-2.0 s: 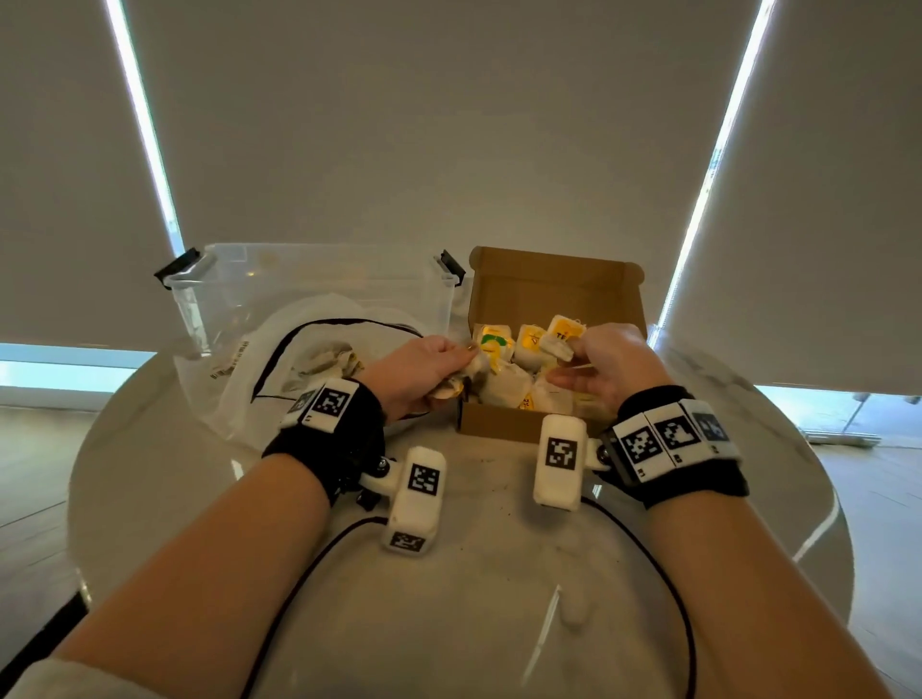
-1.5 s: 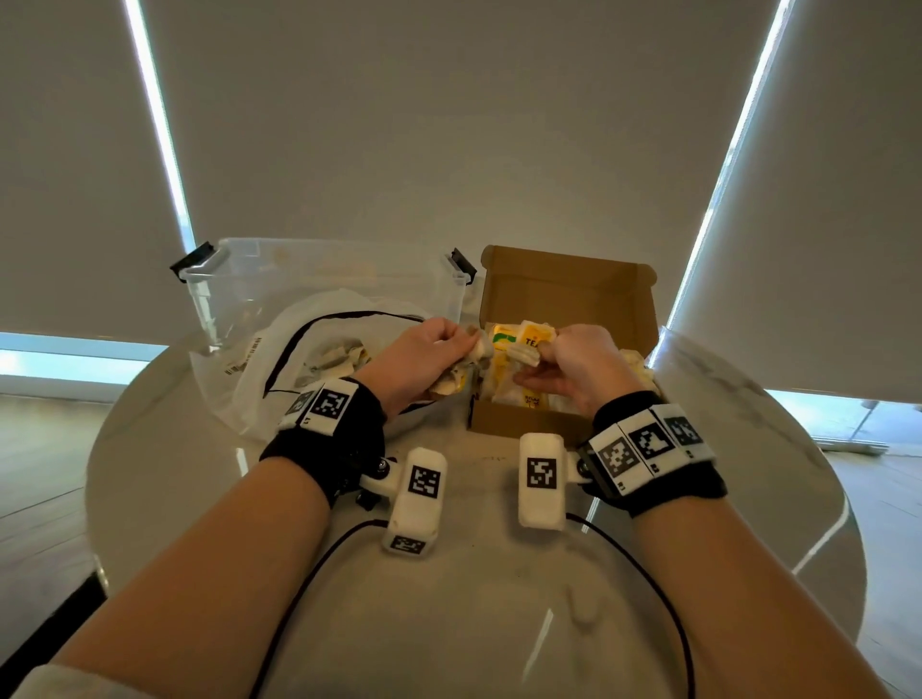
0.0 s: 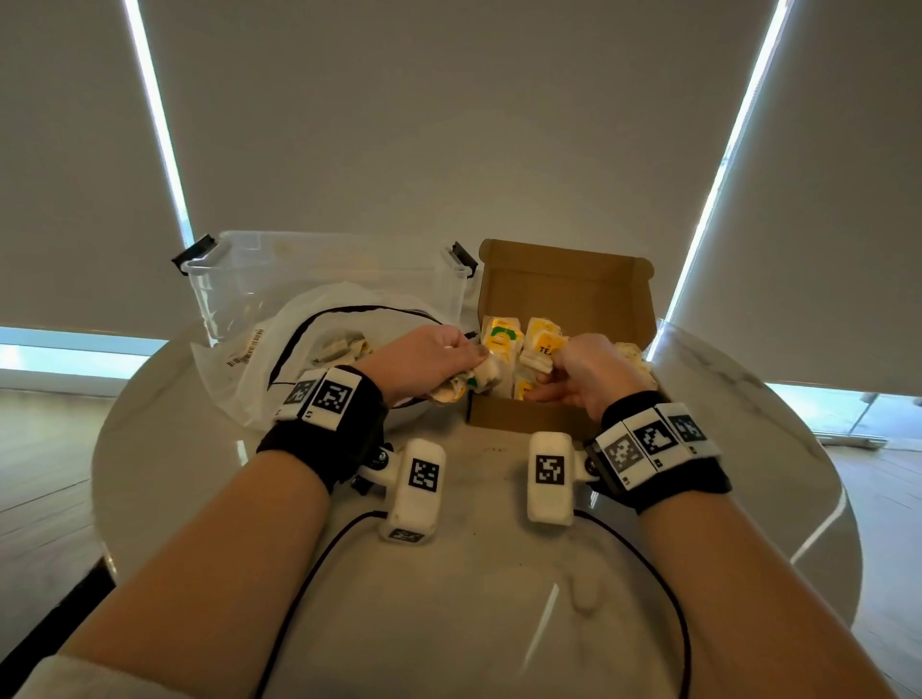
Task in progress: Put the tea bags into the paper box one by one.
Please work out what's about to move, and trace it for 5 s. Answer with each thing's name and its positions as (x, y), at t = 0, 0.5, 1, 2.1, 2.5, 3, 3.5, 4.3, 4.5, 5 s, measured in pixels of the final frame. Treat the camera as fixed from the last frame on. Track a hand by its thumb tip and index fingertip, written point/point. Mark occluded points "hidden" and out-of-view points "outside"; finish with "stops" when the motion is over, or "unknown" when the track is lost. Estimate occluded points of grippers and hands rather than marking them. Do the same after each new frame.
small bunch of tea bags: (470, 380) (462, 386) (453, 366) (452, 344) (476, 364) (470, 349) (459, 343) (450, 325) (459, 334) (463, 332)
tea bag with yellow tag: (542, 344) (529, 345) (521, 347) (520, 346) (520, 346) hidden hidden hidden hidden hidden
tea bag with green tag: hidden hidden (486, 339) (497, 333) (542, 345) (521, 352) (521, 359) (521, 359) (521, 359) hidden
tea bag with yellow tag: hidden hidden hidden hidden hidden (484, 353) (500, 310) (509, 319) (552, 318) (522, 347)
left hand: (488, 343)/(480, 361) (489, 350)/(480, 370) (480, 312)/(481, 335) (494, 324)/(487, 325) (488, 314)/(491, 333) (465, 316)/(479, 312) (455, 309)/(476, 313) (490, 324)/(471, 317) (469, 299)/(471, 310) (474, 329)/(481, 304)
right hand: (559, 358)/(545, 360) (546, 351)/(540, 344) (533, 335)/(529, 333) (502, 320)/(494, 305) (548, 345)/(547, 348) (530, 339)/(531, 341) (503, 331)/(504, 324) (513, 321)/(513, 318) (553, 319)/(553, 312) (520, 356)/(528, 352)

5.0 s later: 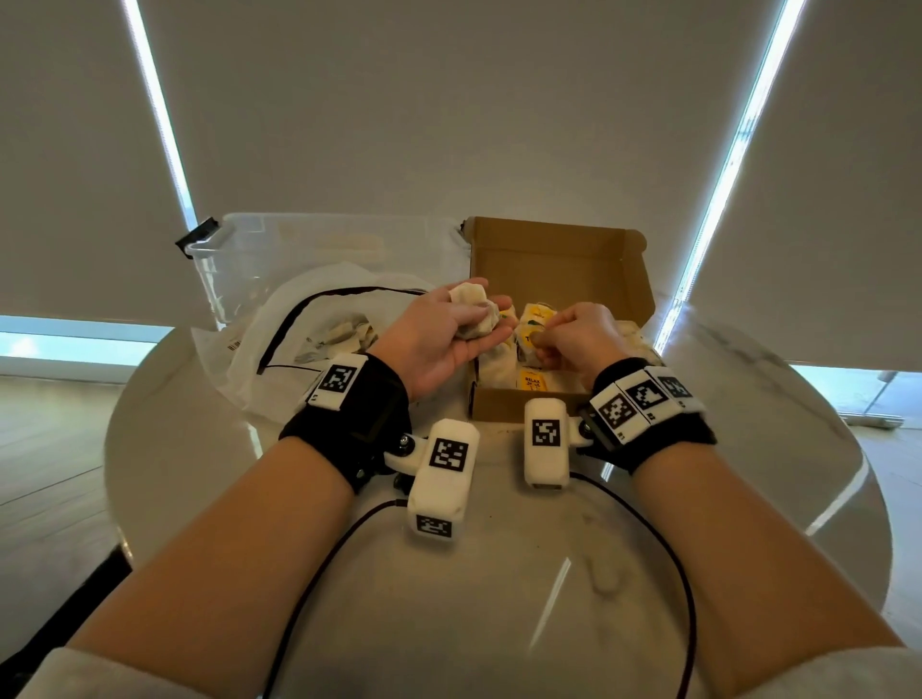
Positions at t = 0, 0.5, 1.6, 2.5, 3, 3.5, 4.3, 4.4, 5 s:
translucent plastic bag with black zipper: (308, 334) (308, 334) (308, 334) (308, 334) (308, 334) (308, 334) (350, 329) (344, 319) (346, 314)
small bunch of tea bags: (474, 313) (490, 334) hidden hidden hidden hidden hidden hidden hidden
tea bag with yellow tag: (534, 327) (538, 349) (538, 349) hidden hidden hidden hidden hidden hidden
tea bag with yellow tag: hidden (493, 306) (512, 311) (534, 337) (534, 333) (533, 330) hidden hidden hidden
tea bag with yellow tag: hidden hidden (466, 289) (483, 303) (508, 305) (538, 359) hidden hidden hidden
left hand: (485, 309)/(492, 283) (505, 330)/(520, 292) (499, 293)/(501, 300) (485, 289)/(489, 286) (510, 311)/(511, 297) (484, 363)/(490, 346) (322, 347)/(314, 288) (323, 354)/(311, 276) (322, 369)/(309, 289)
right hand: (532, 337)/(540, 333) (503, 293)/(502, 292) (510, 311)/(507, 298) (529, 350)/(536, 352) (514, 306)/(515, 306) (540, 358)/(546, 357) (362, 334)/(348, 329) (356, 336)/(342, 333) (331, 358)/(348, 322)

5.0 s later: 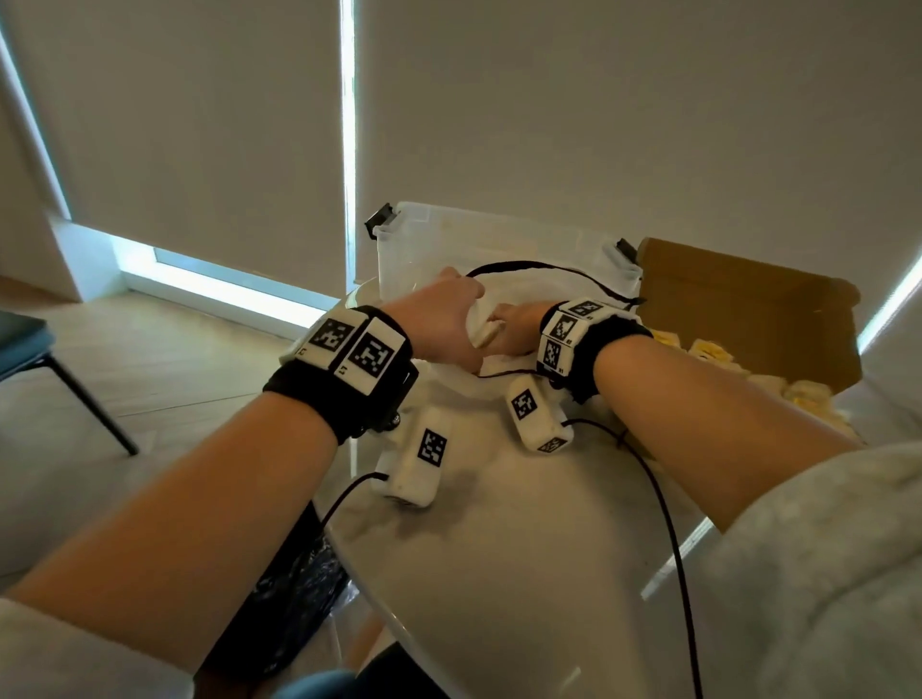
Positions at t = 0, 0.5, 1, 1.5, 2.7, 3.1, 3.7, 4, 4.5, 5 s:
translucent plastic bag with black zipper: (511, 317) (511, 319) (524, 329) (529, 337) stops
large bunch of tea bags: (486, 333) (489, 335) (585, 286) (748, 326) (688, 380) (682, 381) (677, 385) (670, 389) (677, 379) (668, 366)
tea bag with yellow tag: hidden hidden hidden hidden (757, 378) (745, 358) (720, 400) (761, 386) (698, 406) (706, 411)
left hand: (482, 366)/(480, 287) (476, 374)/(475, 302) (480, 352)/(490, 292) (763, 387)/(775, 279) (710, 385)/(726, 349) (714, 365)/(708, 360) (705, 367)/(699, 361) (705, 372)/(691, 365) (706, 333)/(687, 360) (678, 301)/(696, 342)
right hand: (477, 354)/(493, 322) (492, 343)/(484, 332) (575, 291)/(570, 263) (725, 306)/(690, 283) (748, 366)/(764, 365) (779, 322)/(726, 342) (711, 421)/(697, 393) (765, 376)/(762, 375) (691, 416)/(711, 404) (677, 378)/(683, 372)

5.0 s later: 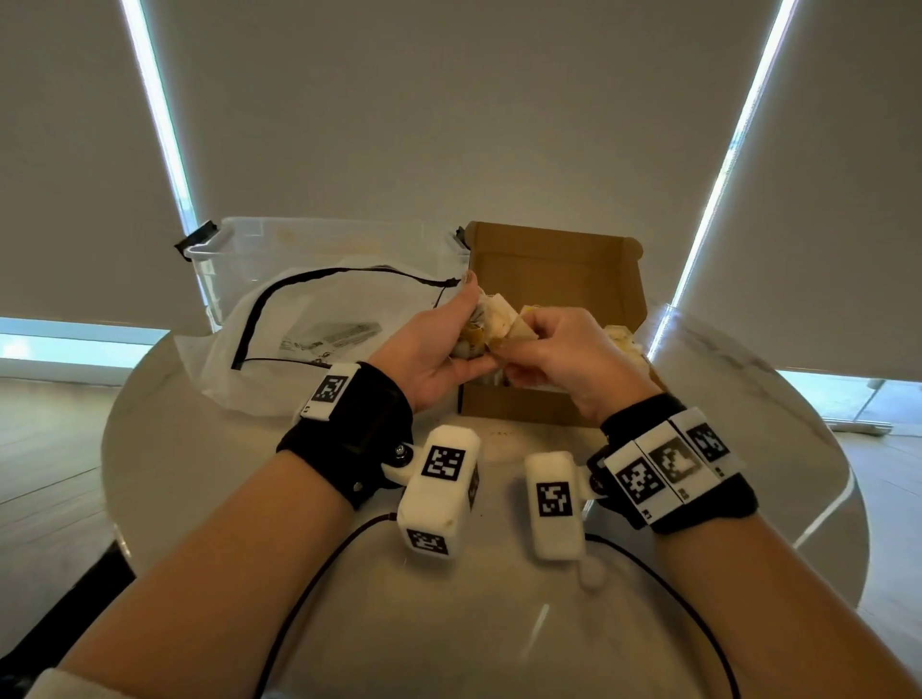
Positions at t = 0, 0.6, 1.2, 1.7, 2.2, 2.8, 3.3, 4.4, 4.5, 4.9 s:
large bunch of tea bags: (473, 334) (494, 351) (493, 371) (470, 345) (467, 338) (480, 350) (484, 351) (480, 350) (479, 345) (488, 344)
tea bag with yellow TEA tag: (506, 321) (592, 302) (559, 323) stops
tea bag with yellow tag: hidden hidden hidden (503, 324) (513, 310) (589, 308) (557, 334) hidden hidden hidden
left hand: (477, 275)/(503, 309) (513, 345)/(503, 334) (512, 359)/(505, 361) (497, 303)/(507, 323) (490, 299)/(501, 313) (497, 323)/(504, 325) (502, 328)/(505, 327) (506, 329)/(510, 312) (501, 314)/(507, 300) (505, 312)/(518, 295)
right hand: (487, 343)/(493, 338) (599, 307)/(597, 296) (562, 330)/(570, 332) (557, 298)/(556, 300) (533, 312)/(525, 298) (590, 303)/(583, 297) (555, 331)/(564, 328) (545, 309)/(537, 287) (543, 313)/(534, 292) (527, 316)/(507, 301)

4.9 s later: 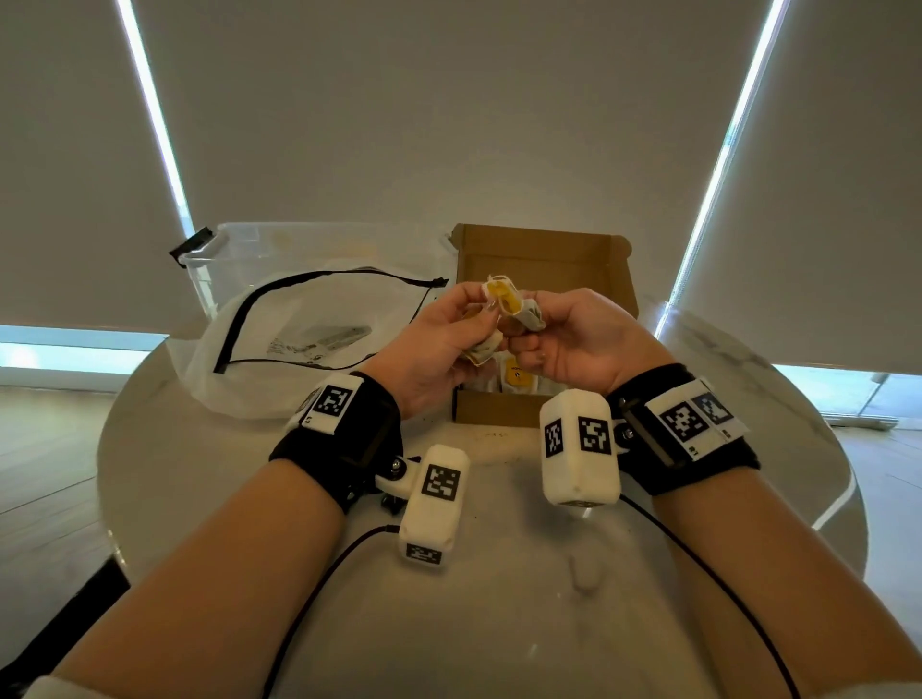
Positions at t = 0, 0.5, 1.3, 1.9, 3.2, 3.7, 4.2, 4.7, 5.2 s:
large bunch of tea bags: (481, 346) (476, 351) (480, 361) (480, 353) (463, 360) (465, 343) (460, 347) (461, 344) (466, 342)
tea bag with yellow tag: (511, 301) (512, 313) (552, 344) hidden hidden hidden hidden hidden hidden
tea bag with yellow tag: hidden hidden hidden (489, 329) (551, 346) hidden hidden hidden hidden
tea bag with yellow tag: hidden hidden hidden hidden hidden (484, 334) (528, 301) (505, 316) (535, 305)
left hand: (498, 313)/(510, 296) (498, 309)/(501, 309) (503, 331)/(504, 313) (508, 365)/(494, 277) (467, 304)/(487, 312) (461, 298)/(483, 303) (462, 300)/(482, 304) (486, 304)/(496, 303) (483, 291)/(493, 308)
right hand: (520, 316)/(499, 302) (520, 311)/(515, 303) (548, 344)/(556, 344) (489, 327)/(488, 310) (555, 348)/(561, 341) (486, 302)/(493, 314) (543, 310)/(535, 292) (517, 345)/(500, 304) (539, 308)/(536, 298)

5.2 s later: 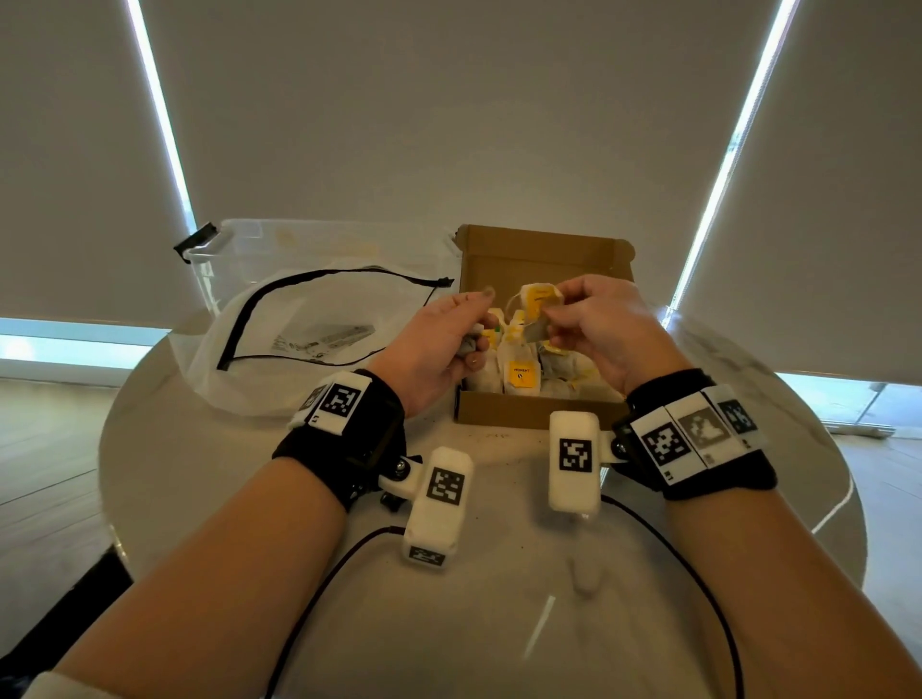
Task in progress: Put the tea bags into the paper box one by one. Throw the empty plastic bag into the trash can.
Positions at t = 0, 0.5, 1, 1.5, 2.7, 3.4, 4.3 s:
translucent plastic bag with black zipper: (304, 336) (304, 336) (304, 336) (304, 336) (304, 336) (304, 336) (245, 413)
tea bag with yellow tag: (539, 307) (555, 349) hidden hidden hidden hidden hidden
tea bag with yellow tag: hidden (479, 340) (493, 327) (505, 306) (524, 317) (555, 363) hidden
left hand: (488, 292)/(497, 309) (475, 323)/(483, 290) (497, 329)/(488, 272) (498, 322)/(501, 274) (503, 305)/(489, 262) (334, 230)/(344, 201) (229, 472)/(209, 464)
right hand: (543, 310)/(540, 300) (563, 351)/(566, 346) (518, 297)/(523, 321) (527, 292)/(537, 291) (527, 312)/(526, 311) (558, 381)/(568, 369) (325, 407)/(294, 396)

